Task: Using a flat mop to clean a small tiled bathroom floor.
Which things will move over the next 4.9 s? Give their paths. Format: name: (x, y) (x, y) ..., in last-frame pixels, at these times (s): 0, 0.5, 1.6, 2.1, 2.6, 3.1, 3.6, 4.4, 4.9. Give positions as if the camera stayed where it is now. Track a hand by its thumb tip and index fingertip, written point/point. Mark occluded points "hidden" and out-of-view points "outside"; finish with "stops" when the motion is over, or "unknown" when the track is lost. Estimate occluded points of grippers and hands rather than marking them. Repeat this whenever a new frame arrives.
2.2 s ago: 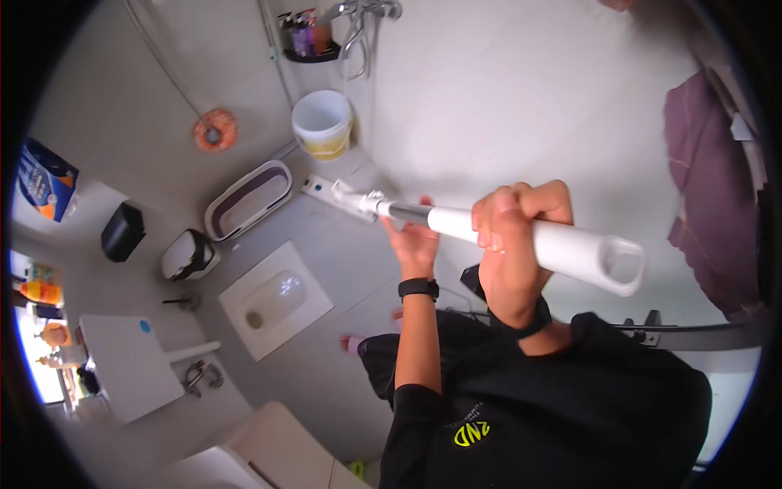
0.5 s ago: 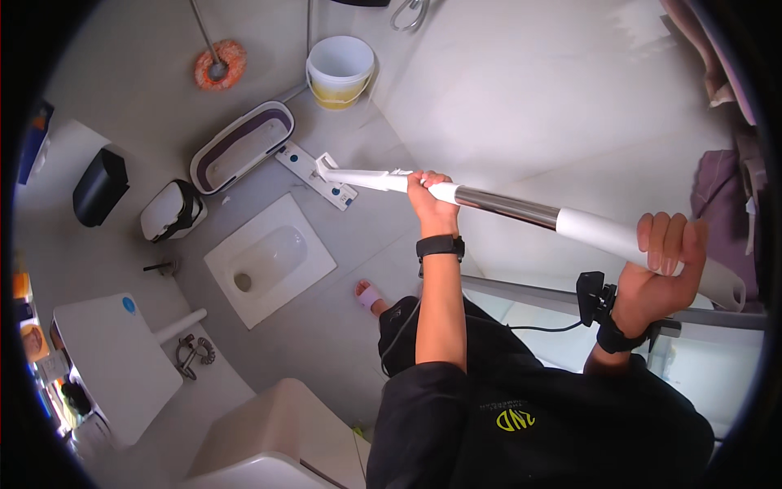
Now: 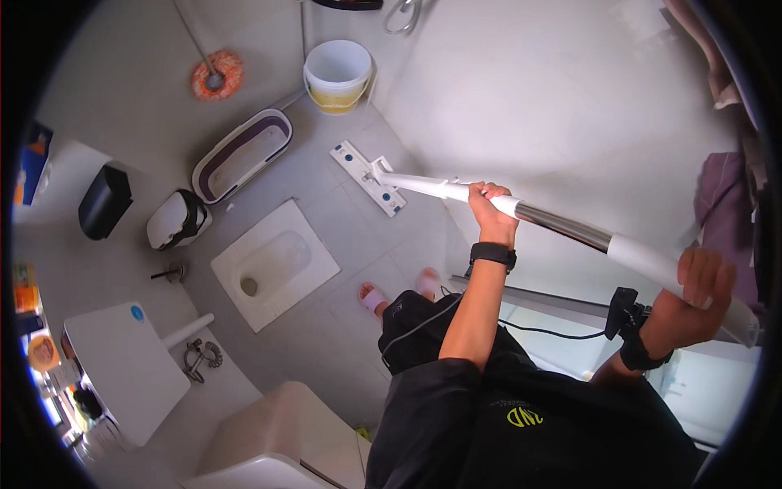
white flat mop with steel pole: (495, 202) (501, 169) (423, 229) (486, 218) (524, 188) (503, 187) (458, 241) (505, 241) (518, 221)
left hand: (483, 182)/(481, 189) (483, 155)/(482, 162) (394, 204)/(394, 214) (451, 195)/(452, 207) (494, 167)/(492, 175) (481, 170)/(480, 179) (433, 219)/(437, 230) (474, 219)/(477, 232) (499, 202)/(500, 211)
right hand: (720, 269)/(710, 296) (670, 222)/(669, 243) (674, 291)/(668, 297) (719, 297)/(708, 312) (686, 305)/(685, 312) (646, 274)/(650, 279) (654, 289)/(657, 291) (686, 309)/(687, 308) (660, 330)/(668, 330)

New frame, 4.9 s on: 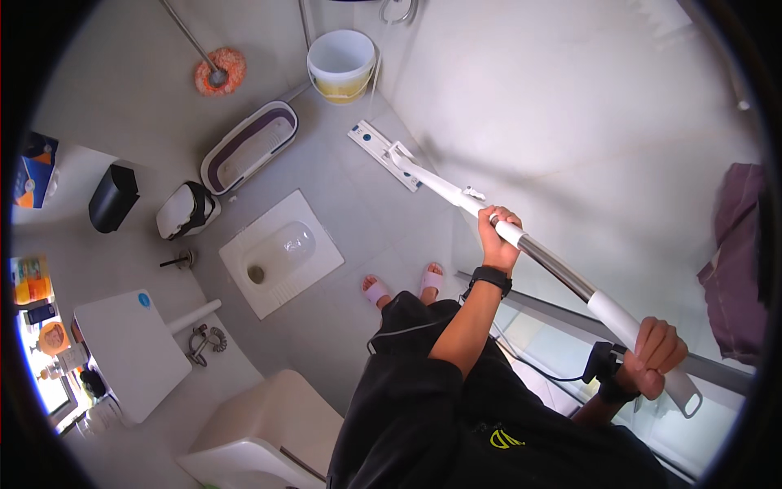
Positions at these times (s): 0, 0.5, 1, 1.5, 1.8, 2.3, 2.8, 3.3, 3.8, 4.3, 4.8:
white flat mop with steel pole: (506, 230) (458, 241) (407, 288) (377, 324) (414, 276) (261, 195) (260, 158) (269, 139) (342, 141) (502, 215) (520, 203)
purple and white oblong mop basin: (248, 147) (248, 147) (248, 147) (248, 147) (248, 147) (248, 147) (248, 147) (248, 147) (265, 135) (360, 135) (355, 140)
left hand: (494, 206)/(494, 215) (433, 211)/(444, 219) (394, 223)/(415, 225) (354, 241)/(380, 242) (343, 245)/(384, 256) (264, 134)/(294, 133) (255, 148)/(270, 146) (257, 145)/(278, 142) (314, 135)/(352, 164) (474, 186)/(471, 210) (492, 176)/(486, 199)
right hand: (647, 370)/(658, 369) (625, 427)/(645, 415) outside unknown

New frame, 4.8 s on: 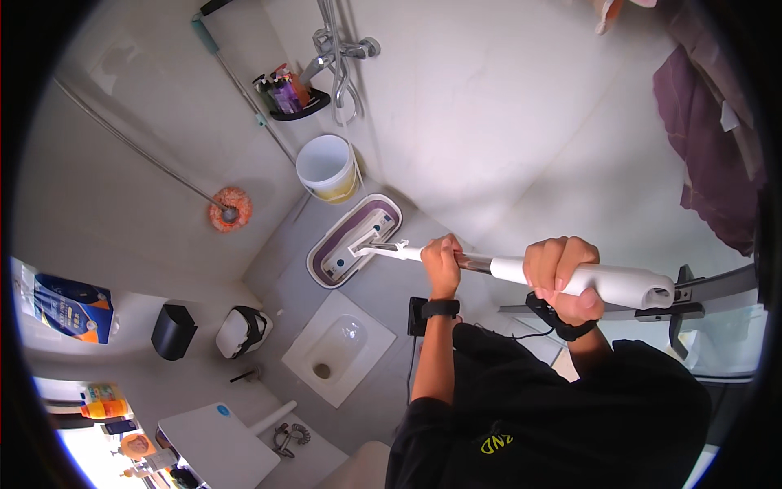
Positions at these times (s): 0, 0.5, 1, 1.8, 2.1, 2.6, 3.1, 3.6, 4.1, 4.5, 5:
white flat mop with steel pole: (455, 259) (486, 215) (485, 217) (356, 276) (372, 260) (380, 260) (389, 250) (398, 247) (399, 249) (391, 245) (325, 261)
purple and white oblong mop basin: (354, 240) (368, 226) (367, 226) (362, 230) stops
left hand: (445, 238)/(455, 254) (475, 211)/(479, 230) (449, 217)/(467, 232) (300, 302)/(326, 260) outside/(364, 421) (473, 427)/(446, 425) (520, 374)/(483, 383) (545, 372)/(512, 382) (549, 373)/(516, 386) (518, 394)/(483, 404) (235, 484)/(256, 472)
right hand: (590, 298)/(565, 285) (616, 249)/(597, 237) (601, 263)/(586, 242) (340, 305)/(314, 227) (348, 340)/(350, 312) (386, 347)/(389, 324) (392, 337)/(403, 311) (401, 337)/(412, 308) (404, 338)/(414, 309) (417, 344)/(390, 321) (329, 114)/(318, 88)

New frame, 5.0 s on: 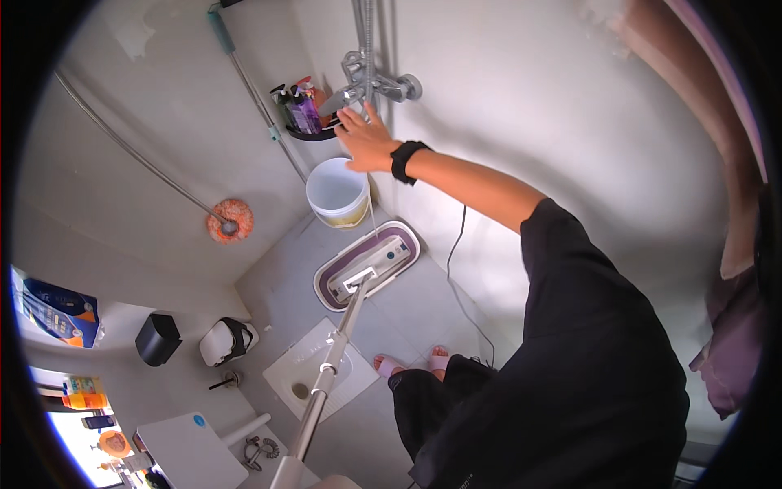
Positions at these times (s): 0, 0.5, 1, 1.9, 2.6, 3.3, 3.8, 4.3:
white flat mop with steel pole: (324, 381) (276, 349) (281, 365) (312, 368) (326, 385) (317, 371) (350, 410) (366, 432)
right hand: (350, 160)/(341, 125) (351, 230)/(337, 183) (306, 375)/(305, 365) (335, 371)/(331, 363) (347, 383)/(344, 374) (342, 366)/(329, 352) (350, 337)/(361, 343) (359, 359)/(363, 364)

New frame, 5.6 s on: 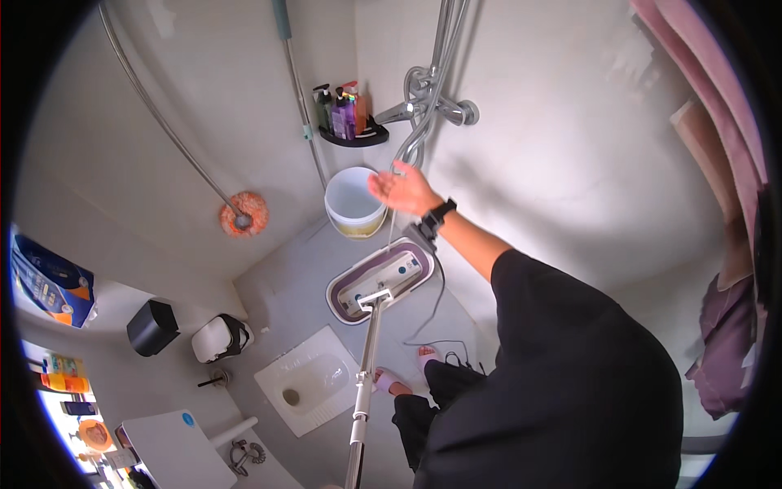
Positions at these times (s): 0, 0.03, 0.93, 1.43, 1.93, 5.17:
white flat mop with steel pole: (359, 428) (362, 428) (433, 387) (430, 353) (372, 383) hidden
chrome faucet lever: (391, 115) (391, 115) (391, 115) (409, 93) (388, 105) (401, 105)
left hand: outside outside (382, 443)/(394, 438) (408, 358)/(403, 350) (333, 405)/(332, 396) (356, 361)/(365, 357)
right hand: (397, 167)/(383, 176) (397, 149)/(385, 157) (411, 109)/(437, 85) (420, 116)/(403, 90) (390, 132)/(386, 111) unknown

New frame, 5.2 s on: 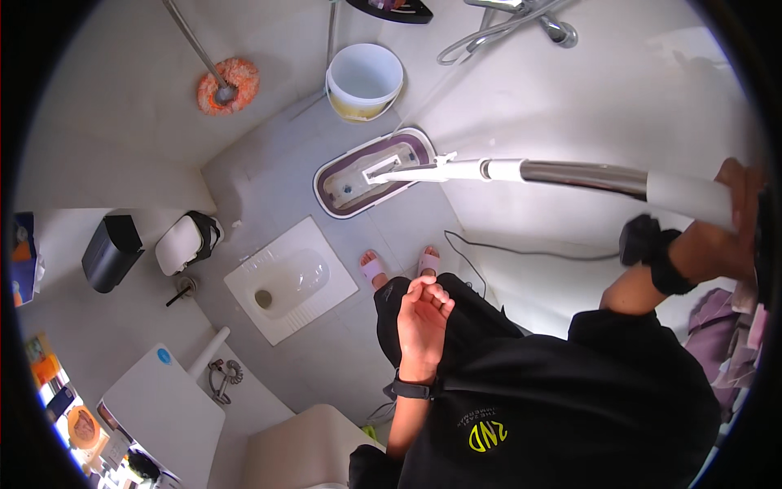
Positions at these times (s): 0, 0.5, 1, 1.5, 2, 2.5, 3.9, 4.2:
white flat mop with steel pole: hidden hidden hidden (555, 285) (549, 326) (498, 329) (533, 357) (541, 354)
left hand: (421, 285)/(435, 281) (445, 297)/(458, 295) (447, 291)/(460, 288) (520, 247)/(530, 254) (511, 287)/(509, 292) (470, 292)/(466, 296) (481, 305)/(475, 310) (485, 303)/(477, 308)

